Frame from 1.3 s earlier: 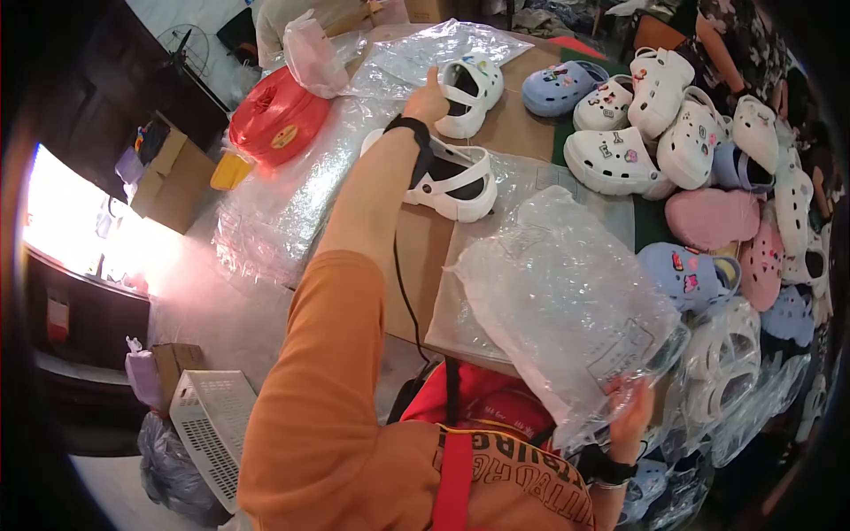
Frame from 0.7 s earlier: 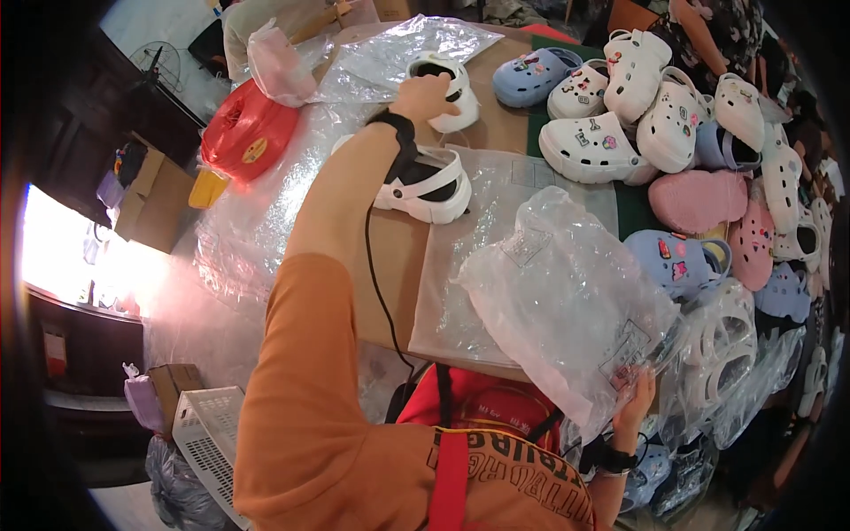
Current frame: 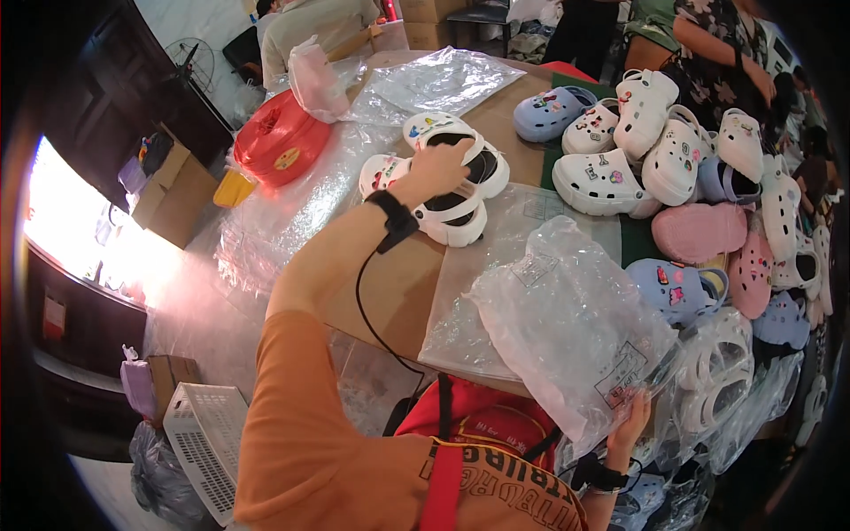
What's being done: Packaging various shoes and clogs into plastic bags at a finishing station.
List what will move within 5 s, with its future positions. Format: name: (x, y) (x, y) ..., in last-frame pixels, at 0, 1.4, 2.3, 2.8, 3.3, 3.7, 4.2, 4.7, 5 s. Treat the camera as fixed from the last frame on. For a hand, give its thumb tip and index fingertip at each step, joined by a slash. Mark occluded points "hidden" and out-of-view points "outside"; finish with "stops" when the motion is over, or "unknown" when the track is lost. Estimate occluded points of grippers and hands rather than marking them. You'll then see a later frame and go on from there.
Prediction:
white clog with blue and green charms: (456, 149) (441, 264) (433, 259) (418, 241) (289, 195) (439, 420) (448, 376) (439, 353) (448, 350)
white clog with red and pink charms: (422, 203) (381, 213) (380, 211) (380, 198) (406, 232) (450, 290) (422, 276) (421, 265) (408, 270)
frosted plastic bag with printed label: (574, 325) (573, 341) (581, 343) (609, 314) (529, 223) (448, 204) (542, 257) (552, 260) (543, 254)
left hand: (469, 177)/(471, 143) (389, 248)/(376, 228) (390, 248)/(376, 205) (386, 229)/(380, 226) (274, 292)/(285, 279) (394, 379)/(414, 351) (413, 344)/(428, 317) (410, 327)/(416, 320) (418, 328)/(412, 318)
right hand: (640, 394)/(636, 388) (655, 401)/(636, 397) (638, 408)/(643, 384) (696, 254)/(698, 244) (584, 170)/(587, 181) (539, 227)/(541, 213) (518, 291)/(513, 264) (470, 334)/(471, 316) (460, 333)/(451, 313)

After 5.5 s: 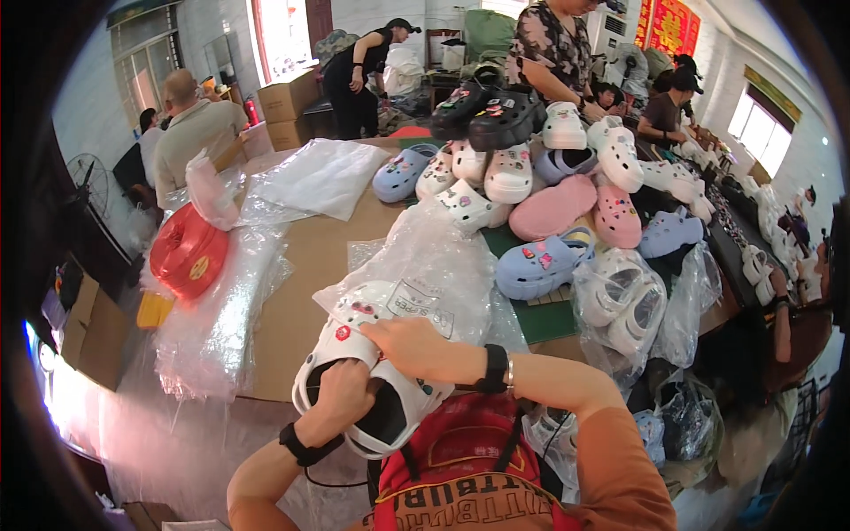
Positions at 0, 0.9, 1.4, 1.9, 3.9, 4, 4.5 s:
white clog with blue and green charms: (405, 392) (391, 354) (395, 360) (401, 348) (463, 240) (456, 245) (478, 237)
white clog with red and pink charms: (343, 345) (329, 313) (339, 320) (340, 316) (372, 238) (381, 243) (391, 222)
frosted plastic bag with printed label: (418, 272) (372, 260) (393, 273) (402, 282) (434, 253) (427, 232) (440, 233)
left hand: (377, 383)/(369, 368) (344, 368)/(349, 361) (347, 373)/(356, 363) (355, 355)/(355, 345) (301, 201)/(298, 199) (290, 173)/(288, 171) (307, 162)/(308, 161)
right hand: (381, 350)/(367, 329) (435, 348)/(435, 311) (444, 323)/(442, 313) (445, 356)/(438, 349) (522, 200)/(519, 205) (539, 170)/(535, 174) (576, 165)/(563, 156)

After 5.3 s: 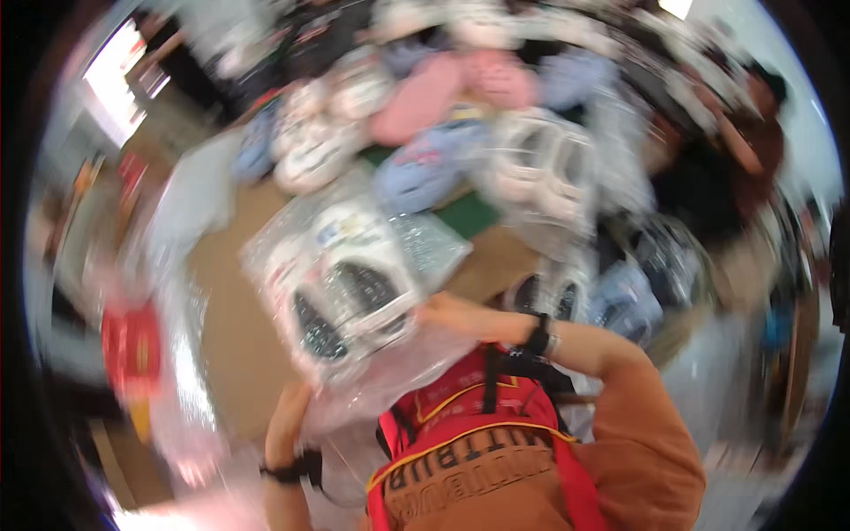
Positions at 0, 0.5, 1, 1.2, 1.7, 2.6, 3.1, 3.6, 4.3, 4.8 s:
white clog with blue and green charms: (368, 269) (372, 263) (500, 148) (664, 149) (705, 211) (700, 255) stops
white clog with red and pink charms: (303, 303) (295, 291) (359, 168) (571, 123) (661, 174) hidden hidden hidden hidden hidden
frosted plastic bag with printed label: (348, 303) (339, 296) (444, 194) (617, 162) (678, 193) (699, 255) stops
bagged pair of white clogs: (541, 166) (541, 166) (541, 166) (541, 166) (541, 166) (541, 166) (541, 166) (542, 159) (555, 222) (656, 185)
left hand: (304, 393)/(312, 394) (259, 374)/(252, 352) (314, 317)/(307, 253) (536, 268)/(552, 176) (456, 281)/(468, 249) (444, 321)/(445, 301) (428, 226)/(403, 178) (553, 207)/(549, 202) (596, 329)/(602, 325) (634, 358)/(662, 351)
right hand: (411, 314)/(418, 316) (385, 319)/(400, 327) (468, 285)/(450, 276) (562, 269)/(549, 245) (657, 225)/(662, 213) (651, 257)/(651, 253) (546, 242)/(553, 213) (596, 200)/(569, 198) (558, 271)/(552, 252) (609, 215)/(613, 201)

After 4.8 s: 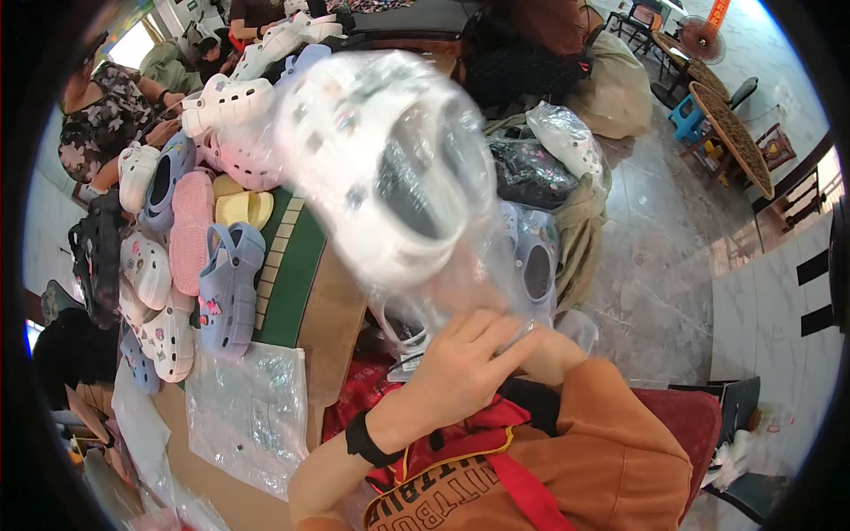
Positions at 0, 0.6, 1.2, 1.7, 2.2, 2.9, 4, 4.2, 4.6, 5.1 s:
bagged pair of white clogs: (392, 166) (527, 159) (505, 174) (505, 174) (505, 174) (505, 174) hidden hidden hidden hidden
clear plastic bag: (374, 118) (374, 118) (360, 115) (246, 376) (255, 353) (243, 421) (197, 434) (204, 439) (213, 444) (227, 466)
left hand: (515, 357)/(542, 334) (435, 402)/(433, 370) (433, 390)/(432, 362) (249, 398)/(217, 382) (199, 359)/(186, 354) (242, 432)/(228, 403) (191, 431)/(156, 409) (197, 436)/(167, 422) (281, 432)/(272, 412) (280, 440)/(275, 424)
right hand: (407, 208)/(408, 185) (506, 192)/(507, 189) (419, 156)/(416, 140) (363, 367)/(341, 349) (342, 302)/(330, 285) (287, 268)/(277, 260) (282, 484)/(265, 503) (258, 394)/(240, 394) (274, 358)/(240, 329) (277, 377)/(245, 385)

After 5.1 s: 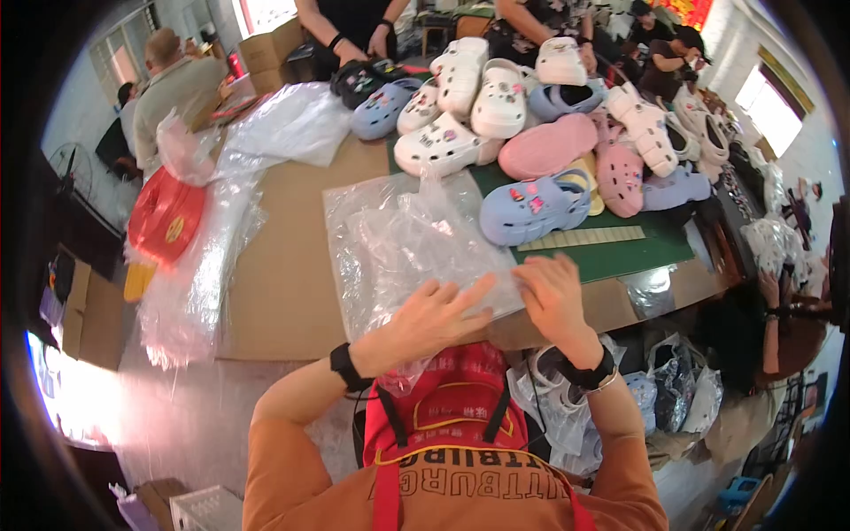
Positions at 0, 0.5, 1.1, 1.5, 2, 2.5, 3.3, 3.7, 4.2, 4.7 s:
clear plastic bag: (425, 272) (435, 265) (453, 267) (475, 290) (499, 296) (503, 309) (484, 335) (485, 329) (498, 320) (498, 323)
white clog with pink and yellow charms: (560, 61) (560, 61) (560, 61) (560, 61) (520, 41) (626, 75) (335, 102) (273, 284) (294, 283) (316, 296)
white clog with blue flower charm: (643, 129) (643, 129) (643, 129) (643, 129) (643, 129) (656, 132) (424, 210) (335, 248) stops
left hand: (459, 314)/(484, 306) (424, 281)/(442, 268) (479, 260)/(506, 252) (553, 154)/(561, 141) (548, 53)/(539, 66) (595, 70)/(603, 72) (251, 161)/(281, 131) (279, 334)/(271, 322) (286, 305)/(260, 275) (297, 317)/(287, 301)
right hand: (523, 292)/(513, 266) (523, 308)/(492, 284) (532, 305)/(524, 289) (563, 309)/(557, 304) (564, 312)/(561, 306) (571, 306)/(567, 301) (571, 302)/(565, 297) (580, 297)/(575, 294) stops

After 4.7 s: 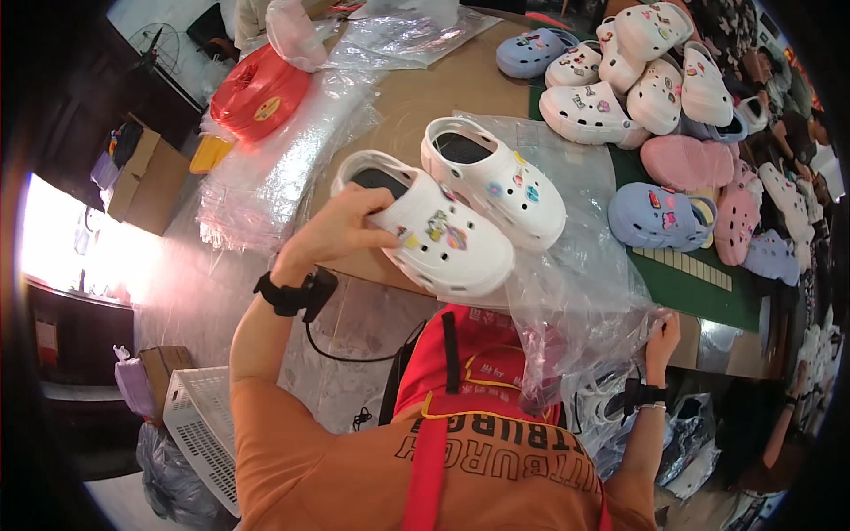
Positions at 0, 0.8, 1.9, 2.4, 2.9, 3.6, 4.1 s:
clear plastic bag: (578, 312) (585, 321) (558, 101) (490, 158) (495, 133) (494, 207) (463, 205)
white clog with pink and yellow charms: (428, 226) (469, 265) (330, 147) (247, 142) (208, 99) (437, 254) (463, 207)
white clog with blue flower charm: (497, 182) (508, 206) (269, 123) hidden hidden (381, 208) (382, 182)
left hand: (395, 241)/(389, 219) (462, 224)/(477, 210) (299, 152)/(307, 135) (206, 179)/(212, 150) (151, 231)/(163, 208) (389, 222)/(397, 205) (419, 229)/(424, 217)
right hand: (663, 318)/(660, 316) (649, 329)/(654, 327) (667, 181)/(676, 149) (621, 142)/(605, 108) (537, 68)/(502, 27) (476, 309)/(395, 269) (450, 377)/(394, 361)

